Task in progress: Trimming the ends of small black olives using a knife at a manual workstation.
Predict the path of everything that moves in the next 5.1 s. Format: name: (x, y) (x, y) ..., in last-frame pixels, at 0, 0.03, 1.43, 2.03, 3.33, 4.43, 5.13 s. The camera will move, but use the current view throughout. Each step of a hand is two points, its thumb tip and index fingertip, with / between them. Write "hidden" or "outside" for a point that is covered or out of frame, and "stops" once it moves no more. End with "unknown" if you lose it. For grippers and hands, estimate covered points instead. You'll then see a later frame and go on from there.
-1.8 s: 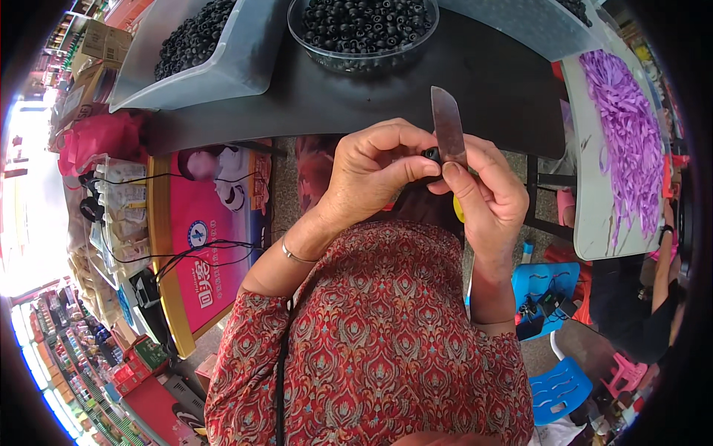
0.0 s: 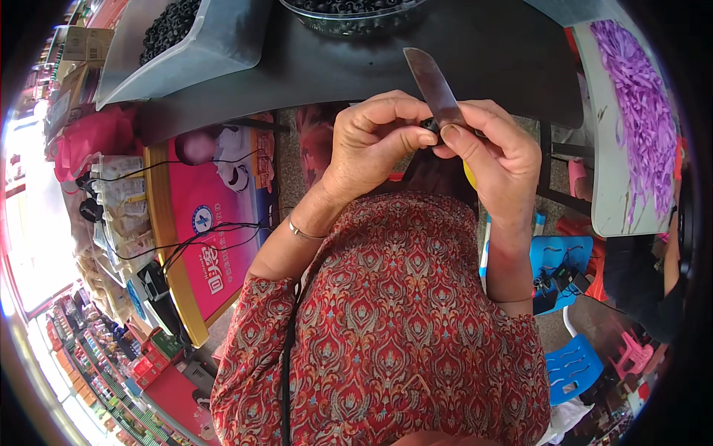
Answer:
yellow-handled knife: (448, 119) (453, 115) (468, 118) (438, 181) (505, 98) (536, 22) (547, 31)
left hand: (432, 139)/(439, 116) (432, 140)/(440, 117) (416, 135)/(425, 106) (159, 12)/outside outside (362, 13)/outside (378, 18)/(371, 6)
right hand: (455, 126)/(448, 108) (456, 125)/(448, 107) (464, 122)/(459, 101) (446, 177)/(432, 173) (500, 99)/(478, 107) (538, 21)/(513, 28) (556, 32)/(530, 22)

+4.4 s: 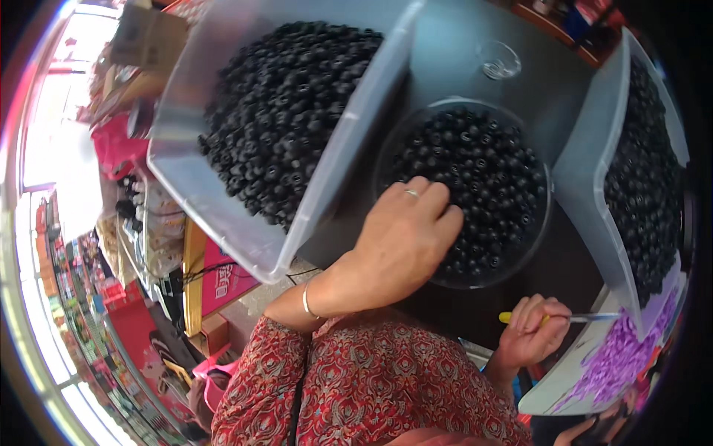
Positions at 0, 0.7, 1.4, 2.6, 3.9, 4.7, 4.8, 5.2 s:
yellow-handled knife: (563, 319) (571, 313) (563, 307) (443, 382) (423, 408) (441, 373) (443, 372) (444, 362)
small black olive: hidden hidden hidden (420, 366) (417, 392) (422, 371) (423, 367) (425, 360)
left hand: (442, 232)/(452, 214) (451, 250)/(455, 229) (451, 221)/(470, 202) (411, 369)/(428, 358) (413, 394)/(427, 395) (417, 374)/(431, 370) (419, 370)/(432, 365) (420, 362)/(434, 359)
right hand: (564, 320)/(544, 309) (577, 317)/(567, 298) (559, 303)/(554, 287) (421, 380)/(427, 369) (420, 412)/(426, 396) (434, 377)/(438, 361) (435, 377)/(439, 359) (436, 368)/(442, 348)

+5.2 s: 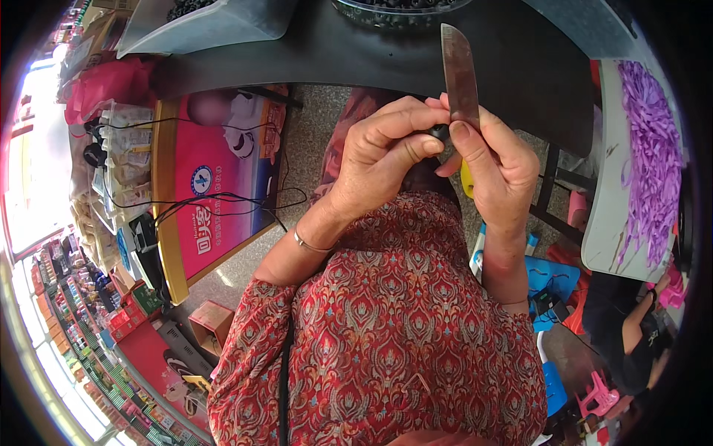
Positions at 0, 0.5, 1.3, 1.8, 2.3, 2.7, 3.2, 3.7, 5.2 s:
yellow-handled knife: (465, 116) (473, 107) (467, 95) (510, 101) (522, 104) (514, 116) (509, 123) (496, 106) (465, 119)
small black olive: (439, 133) (448, 125) (438, 113) hidden hidden hidden hidden hidden hidden
small black olive: hidden hidden hidden hidden hidden hidden hidden (450, 86) (432, 117)
left hand: (436, 148)/(449, 119) (445, 137)/(458, 111) (436, 123)/(453, 100) (354, 50)/(350, 10) outside outside outside (456, 104)/(472, 78) (427, 126)/(445, 105)
right hand: (460, 128)/(450, 97) (468, 119)/(459, 91) (464, 105)/(450, 83) (504, 101)/(491, 79) (522, 105)/(511, 85) (512, 117)/(502, 98) (508, 125)/(496, 106) (487, 116)/(482, 89) (460, 128)/(458, 94)

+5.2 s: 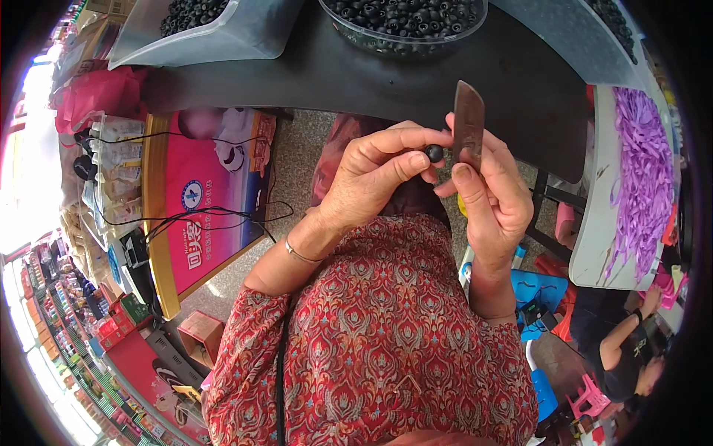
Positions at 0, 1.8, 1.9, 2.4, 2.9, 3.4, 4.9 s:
yellow-handled knife: (466, 156) (476, 137) (477, 136) (503, 140) (499, 151) hidden (471, 157)
small black olive: (433, 153) (426, 144) (423, 141) hidden hidden hidden hidden
left hand: (427, 162)/(446, 140) (425, 155)/(448, 133) (419, 153)/(442, 128) outside (370, 7)/(372, 1) (372, 17)/(366, 10) (432, 160)/(445, 126)
right hand: (460, 165)/(460, 131) (470, 145)/(459, 120) (471, 144)/(461, 119) (498, 143)/(491, 121) (495, 156)/(488, 134) unknown

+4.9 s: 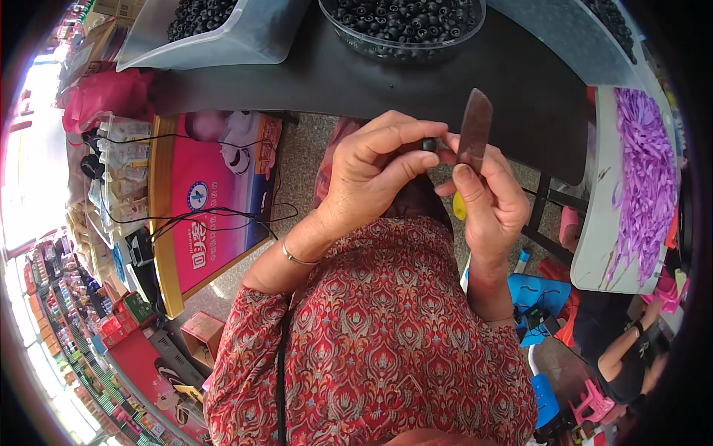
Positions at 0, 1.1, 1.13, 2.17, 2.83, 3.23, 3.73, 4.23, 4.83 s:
yellow-handled knife: (469, 159) (441, 160) (441, 159) (440, 154) (436, 152) (456, 142) (483, 145) (486, 154) (476, 168)
small black olive: (429, 145) (422, 158) (422, 157) (421, 158) (419, 157) (420, 151) (365, 118) hidden hidden
left hand: (431, 163)/(443, 129) (422, 173)/(431, 147) (423, 172)/(431, 147) (418, 167)/(430, 144) (417, 166)/(427, 143) (417, 163)/(433, 138) (374, 138)/(372, 91) outside (387, 30)/(396, 23)
right hand: (462, 168)/(460, 146) (440, 167)/(436, 136) (441, 165)/(437, 135) (441, 162)/(434, 134) (436, 160)/(429, 134) (452, 150)/(442, 130) (476, 152)/(469, 130) (482, 159)/(476, 139) (472, 172)/(466, 152)

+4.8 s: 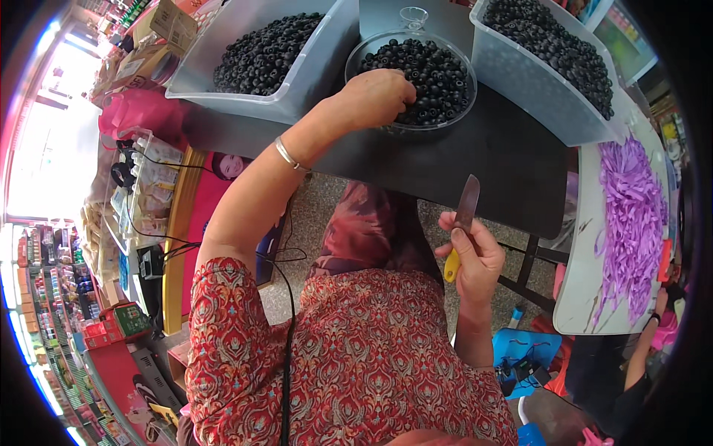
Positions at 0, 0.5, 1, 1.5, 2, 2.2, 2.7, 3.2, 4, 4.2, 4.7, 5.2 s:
yellow-handled knife: (461, 227) (464, 229) (461, 210) (448, 209) (440, 212) (445, 209) (439, 217) (438, 211) (427, 211) (436, 208) (438, 208) (469, 209)
small black olive: hidden (408, 90) (427, 185) (421, 197) (424, 201) (428, 205) (422, 212) (419, 209) (414, 215) (419, 215) (416, 216) (364, 168)
left hand: (399, 107)/(406, 101) (403, 102)/(414, 92) (419, 187)/(434, 170) (417, 203)/(427, 188) (419, 204)/(428, 187) (425, 214)/(434, 197) (421, 221)/(432, 203) (417, 219)/(429, 201) (413, 223)/(425, 207) (415, 222)/(428, 205) (411, 220)/(428, 205) (367, 178)/(372, 155)
right hand: (458, 231)/(454, 215) (461, 232)/(457, 215) (457, 216)/(459, 190) (442, 216)/(442, 193) (437, 217)/(435, 195) (441, 216)/(440, 194) (438, 224)/(433, 203) (435, 219)/(430, 200) (430, 219)/(425, 198) (434, 219)/(427, 201) (435, 218)/(431, 202) (462, 213)/(460, 193)

